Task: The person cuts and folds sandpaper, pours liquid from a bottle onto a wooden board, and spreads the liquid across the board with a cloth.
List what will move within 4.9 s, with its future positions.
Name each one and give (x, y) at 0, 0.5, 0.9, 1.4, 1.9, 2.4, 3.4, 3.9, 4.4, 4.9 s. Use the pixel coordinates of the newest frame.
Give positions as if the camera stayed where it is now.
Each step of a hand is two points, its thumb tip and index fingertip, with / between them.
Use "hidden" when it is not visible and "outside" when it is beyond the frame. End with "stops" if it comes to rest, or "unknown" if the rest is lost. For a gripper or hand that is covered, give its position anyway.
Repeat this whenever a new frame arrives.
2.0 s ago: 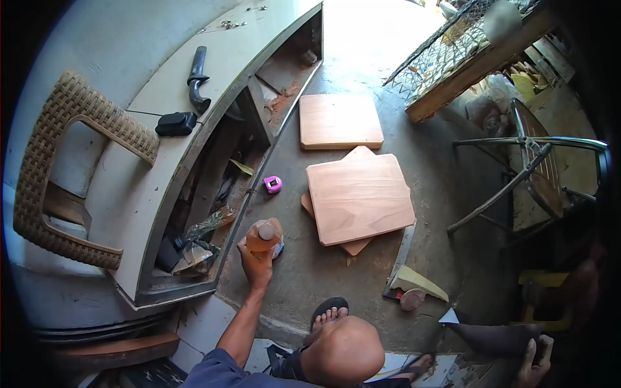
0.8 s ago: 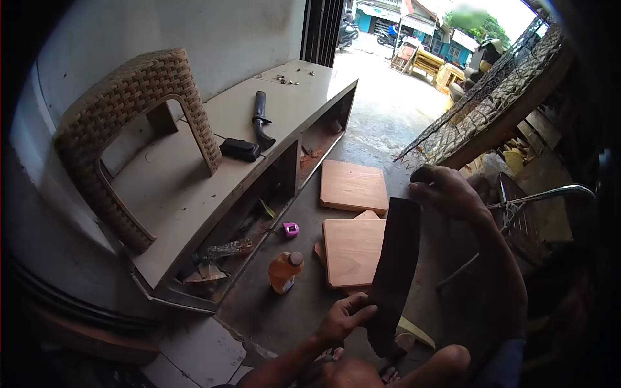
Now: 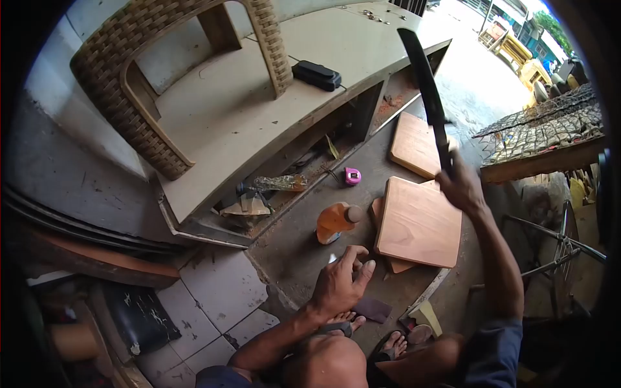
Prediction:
knife with black handle: (441, 141) (417, 304) (408, 307) (417, 283) (424, 277) (444, 275) (497, 275) (422, 114) (332, 53) (341, 58)
black knife sheath: (423, 76) (415, 236) (415, 223) stops
long dark sandpaper strip: (364, 303) (372, 287) (381, 279) (405, 246) (412, 256) (419, 278) (198, 175) (217, 177) (225, 202) (225, 202)
small dark sandpaper piece: hidden hidden hidden hidden hidden hidden (197, 114) (180, 127) (266, 112) (443, 275)
left hand: (371, 258)/(362, 248) (429, 229)/(422, 242) (430, 224)/(426, 217) (424, 244)/(421, 240) (434, 252)/(419, 230) (448, 284)/(443, 282) (182, 106)/(181, 95) (220, 111)/(216, 112) (208, 121)/(208, 110) (437, 259)/(439, 254)
right hand: (438, 171)/(446, 165) (417, 336)/(424, 333) (412, 340)/(420, 337) (427, 315)/(436, 310) (433, 316)/(443, 310) (455, 305)/(463, 306) (489, 299)/(487, 312) (443, 159)/(443, 164) (339, 61)/(347, 59) (438, 281)/(438, 256)

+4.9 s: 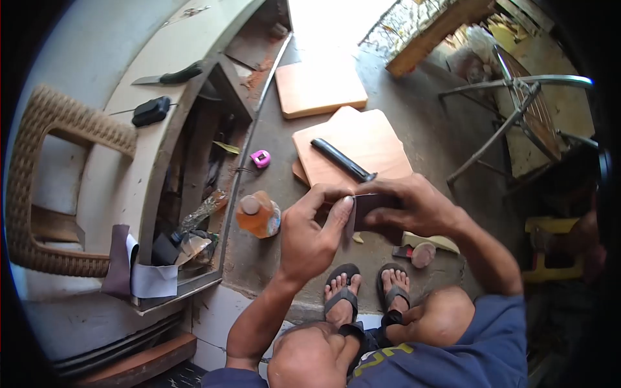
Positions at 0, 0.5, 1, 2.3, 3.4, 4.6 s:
black knife sheath: (343, 160) (344, 162) (319, 263) (307, 277) stops
small dark sandpaper piece: (371, 211) (422, 248) (443, 233) (364, 256) (362, 247) (344, 274)
long yellow foam piece: (430, 242) (430, 242) (430, 242) (430, 242) (394, 251) (346, 289)
left hand: (347, 202)/(348, 194) (347, 176)/(355, 162) (328, 269)/(325, 256) (371, 262)/(370, 264) (376, 261)/(362, 238) (340, 300)/(336, 295)
right hand: (370, 221)/(357, 192) (439, 247)/(431, 246) (449, 232)/(450, 228) (374, 271)/(363, 244) (391, 267)/(388, 242) (462, 198)/(451, 200)

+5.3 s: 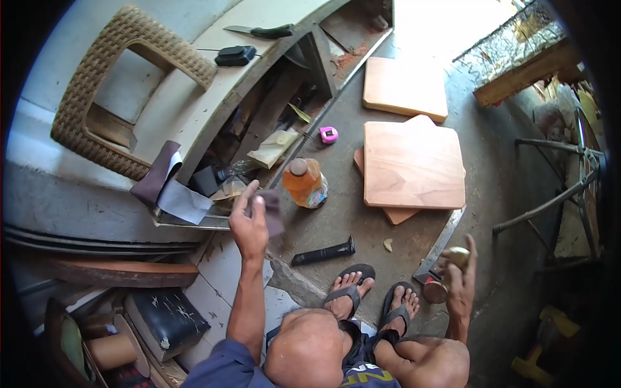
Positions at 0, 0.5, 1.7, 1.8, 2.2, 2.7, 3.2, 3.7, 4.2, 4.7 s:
small dark sandpaper piece: (269, 211) (391, 214) (404, 241) (403, 233) (402, 230) (400, 226) (407, 233) (395, 230) (389, 233) (400, 228)
left hand: (261, 198)/(250, 181) (401, 226)/(384, 188) (400, 234)/(399, 225) (391, 223)/(372, 202) (406, 246)/(402, 226) (403, 237)/(400, 216) (395, 233)/(401, 215) (391, 226)/(391, 216) (378, 224)/(387, 225) (363, 220)/(365, 206)
right hand: (454, 260)/(464, 238) (401, 222)/(396, 208) (423, 232)/(419, 221) (422, 230)/(419, 220) (414, 234)/(413, 221) (393, 243)/(401, 233) (409, 234)/(414, 207) (401, 240)/(401, 223) (399, 247)/(399, 227) (403, 243)/(406, 222)

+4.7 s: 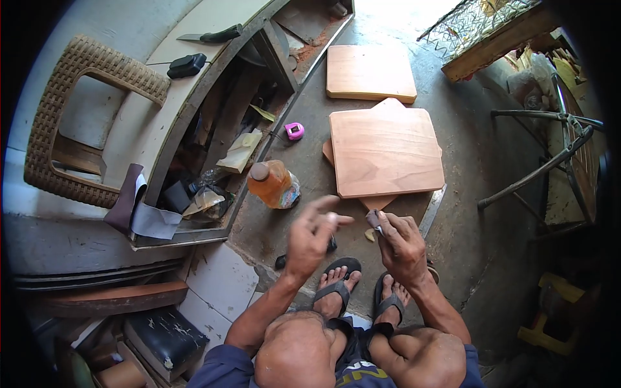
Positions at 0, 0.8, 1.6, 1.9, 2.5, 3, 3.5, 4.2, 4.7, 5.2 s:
plastic bottle of orange liquid: (274, 184) (224, 177) (289, 225) (328, 227) (265, 203) (316, 190) (289, 138) (330, 157) (362, 176) (373, 172)
bottle cap: (259, 172) (110, 150) (134, 226) (277, 159) (270, 55) (359, 149) (309, 85) hidden hidden hidden
small dark sandpaper piece: (375, 220) (446, 207) (416, 267) (441, 271) (423, 268) (475, 252) (440, 195) (379, 127) (407, 147) (418, 146)
round reddish sanding disc: (432, 275) hidden (433, 275) (467, 283) (481, 291) stops
metal try square with red handle: (429, 216) (429, 216) (429, 216) (429, 216) (426, 234) (453, 229) stops
left hand: (334, 218)/(335, 202) (259, 202)/(272, 168) (395, 366)/(401, 352) (351, 266)/(347, 225) (258, 182)/(212, 122) (319, 196)/(312, 156) (295, 158)/(295, 132) (328, 180)/(327, 138) (353, 196)/(366, 157) (364, 194)/(370, 155)
right hand: (381, 236)/(380, 214) (443, 217)/(445, 202) (409, 277)/(410, 267) (434, 276)/(436, 270) (419, 276)/(427, 264) (473, 257)/(477, 249) (440, 200)/(443, 190) (373, 131)/(378, 122) (407, 151)/(409, 147) (426, 142)/(425, 152)

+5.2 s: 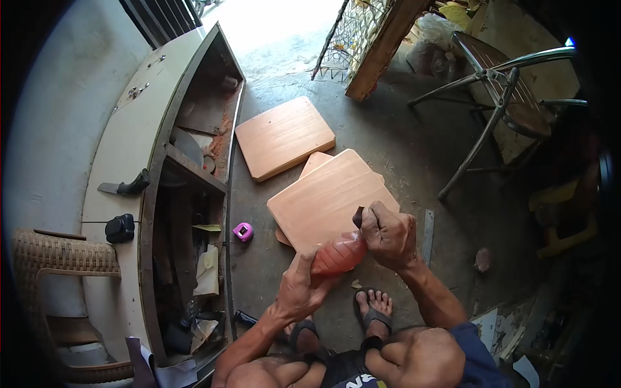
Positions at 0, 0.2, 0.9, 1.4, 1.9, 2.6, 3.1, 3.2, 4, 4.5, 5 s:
plastic bottle of orange liquid: (332, 260) (326, 271) (325, 258) (327, 286) (315, 339) (322, 272) (319, 317) (328, 324) (332, 267) (344, 278) (402, 309)
small dark sandpaper piece: (360, 217) (351, 234) (361, 216) (348, 247) (341, 313) (335, 233) (334, 275) (334, 281) (364, 249) (385, 294) (385, 294)
left hand: (334, 279)/(321, 246) (329, 289)/(323, 252) (334, 269)/(321, 231) (343, 303)/(343, 251) (332, 346)/(361, 324) (348, 273)/(332, 250) (347, 300)/(347, 277) (350, 309)/(354, 287) (354, 266)/(347, 245) (361, 267)/(355, 250) (405, 305)/(408, 281)
right hand: (366, 211)/(369, 218) (358, 230)/(368, 238) (355, 211)/(369, 216) (355, 236)/(367, 245) (338, 310)/(358, 308) (332, 233)/(349, 236) (333, 267)/(352, 272) (332, 273)/(353, 276) (370, 236)/(364, 245) (374, 284)/(374, 250) (416, 327)/(364, 298)

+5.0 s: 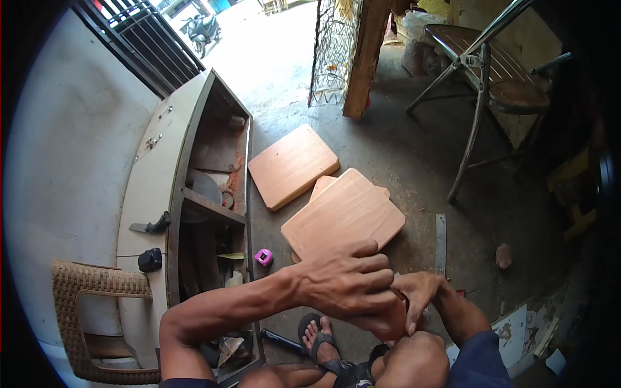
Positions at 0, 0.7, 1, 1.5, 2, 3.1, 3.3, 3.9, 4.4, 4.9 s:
plastic bottle of orange liquid: (386, 318) (387, 326) (383, 322) (411, 249) (366, 281) (341, 286) (334, 290) (304, 280) (263, 284) (257, 281)
bottle cap: hidden hidden hidden hidden (364, 240) (249, 257) (240, 258) stops
small dark sandpaper piece: (393, 304) (393, 304) (393, 304) (393, 304) (393, 304) (393, 304) (393, 304) (393, 304) (393, 283) (372, 273)
left hand: (382, 314)/(381, 291) (383, 287)/(372, 281) (382, 287)/(369, 282) (367, 216)/(348, 222) (365, 247)/(345, 244) (233, 254)/(238, 259) (280, 275)/(269, 261) (314, 302)/(298, 277) (282, 288)/(258, 271) (276, 309)/(262, 304)
right hand: (409, 336)/(357, 309) (367, 321)/(362, 310) (362, 310)/(370, 300) (353, 235)/(372, 228) (348, 254)/(358, 245) (330, 277)/(338, 267) (322, 279)/(328, 269) (405, 301)/(413, 295) (408, 302)/(415, 294) (397, 276)/(398, 272)

